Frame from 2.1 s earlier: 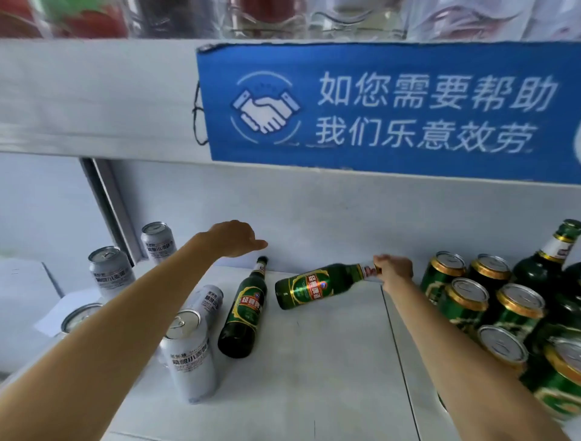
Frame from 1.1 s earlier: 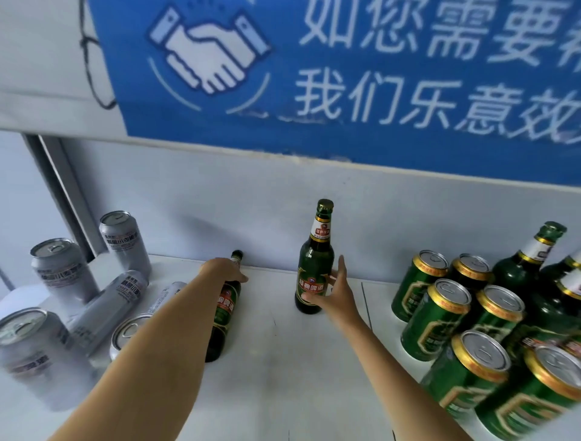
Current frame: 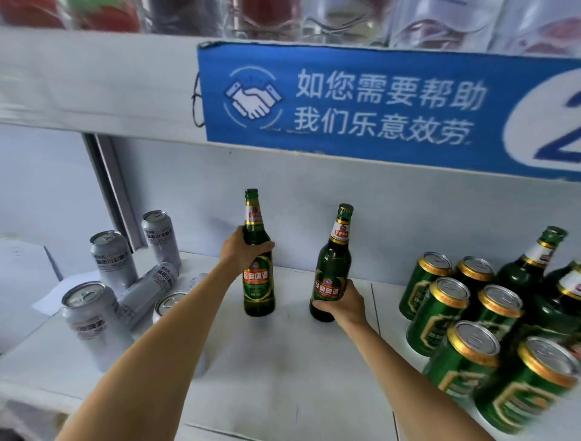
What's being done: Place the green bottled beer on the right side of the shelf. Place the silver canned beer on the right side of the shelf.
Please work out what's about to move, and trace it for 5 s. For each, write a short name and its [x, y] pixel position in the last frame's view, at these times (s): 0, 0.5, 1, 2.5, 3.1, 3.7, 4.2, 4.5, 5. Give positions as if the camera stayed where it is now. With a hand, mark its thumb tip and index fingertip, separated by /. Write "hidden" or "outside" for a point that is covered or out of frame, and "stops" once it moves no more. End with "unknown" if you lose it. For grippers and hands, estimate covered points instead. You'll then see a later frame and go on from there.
green beer bottle: [331, 270] [348, 307] outside outside outside stops
green beer bottle: [257, 262] [255, 275] [324, 395] outside outside outside stops
silver beer can: [174, 318] [174, 318] [174, 318] [174, 318] [174, 318] [174, 318] [174, 318] [174, 318] [189, 333]
left hand: [273, 243]/[256, 234] [272, 248]/[250, 231] [356, 360]/[328, 321] outside outside outside outside [118, 405]/[121, 386] [70, 316]/[64, 274]
right hand: [313, 306]/[331, 284] [324, 359]/[343, 323] outside outside outside outside outside/[384, 407] [239, 418]/[266, 359] [179, 390]/[205, 331]

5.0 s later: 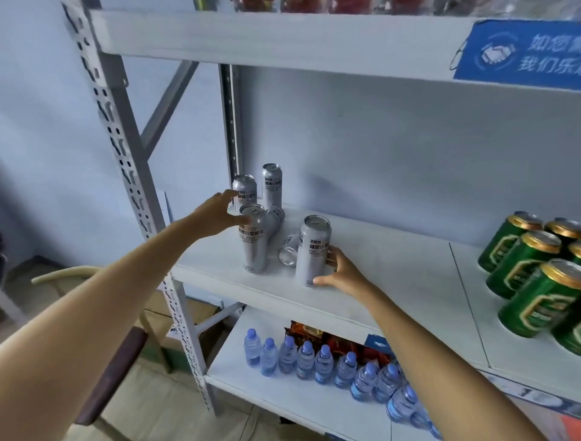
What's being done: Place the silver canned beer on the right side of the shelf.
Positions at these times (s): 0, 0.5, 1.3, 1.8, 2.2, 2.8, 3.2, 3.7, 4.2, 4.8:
silver beer can: [312, 252] [312, 253] [382, 275] outside outside outside outside outside outside outside
silver beer can: [254, 239] [258, 239] [293, 245] [482, 306] outside outside outside outside outside outside
left hand: [250, 222]/[237, 196] [257, 229]/[257, 213] [305, 236]/[301, 214] [576, 317]/[538, 276] outside outside outside outside outside outside
right hand: [314, 285]/[325, 252] [298, 279]/[314, 261] [360, 298]/[381, 285] outside outside outside outside outside outside outside

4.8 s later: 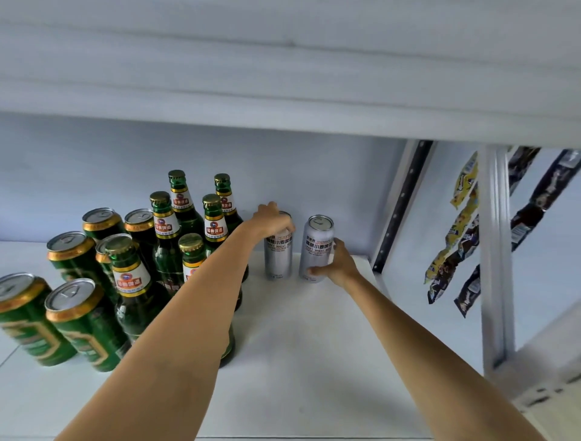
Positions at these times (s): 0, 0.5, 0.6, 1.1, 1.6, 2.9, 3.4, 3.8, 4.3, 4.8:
left hand: [294, 232]/[276, 208] [305, 250]/[297, 249] [301, 267]/[296, 263] [141, 397]/[156, 372] outside outside outside outside outside outside
right hand: [307, 272]/[332, 242] [333, 266]/[348, 245] [334, 276]/[350, 255] [234, 407]/[275, 353] outside outside outside outside outside outside

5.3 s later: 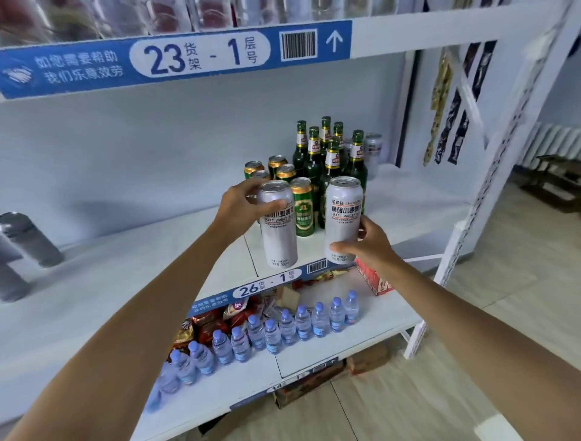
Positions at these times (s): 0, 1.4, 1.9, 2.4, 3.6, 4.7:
silver beer can: [343, 221] [411, 158] [389, 164] stops
silver beer can: [278, 225] [387, 163] [373, 165] [374, 164] [367, 163] [367, 163]
left hand: [284, 203]/[271, 183] [392, 154]/[377, 144] [377, 155]/[363, 147] [380, 152]/[367, 145] [353, 218]/[339, 228] outside
right hand: [332, 246]/[342, 223] [405, 175]/[403, 166] [387, 181]/[388, 170] [388, 181]/[389, 167] [373, 216]/[363, 206] [89, 249]/[99, 233]

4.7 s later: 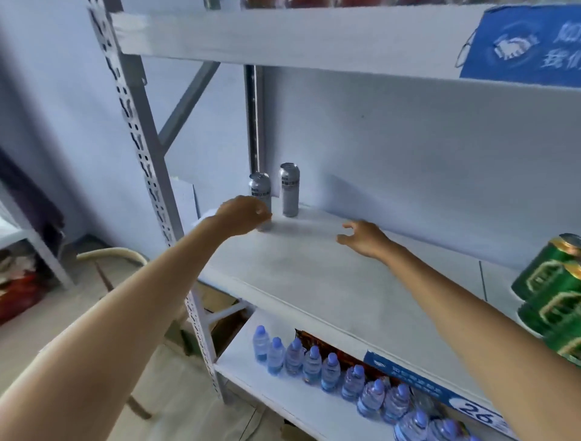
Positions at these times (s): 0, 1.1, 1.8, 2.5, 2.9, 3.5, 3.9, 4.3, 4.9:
silver beer can: [261, 200] [259, 199] [312, 233] [515, 387] outside outside outside outside outside
silver beer can: [290, 189] [287, 190] [380, 245] outside outside outside outside outside outside
left hand: [269, 213]/[266, 218] [267, 188]/[261, 177] [328, 218]/[316, 201] [569, 376]/[526, 317] outside outside outside outside outside
right hand: [336, 237]/[346, 223] [276, 207]/[288, 201] [364, 266]/[383, 257] outside outside outside outside outside outside

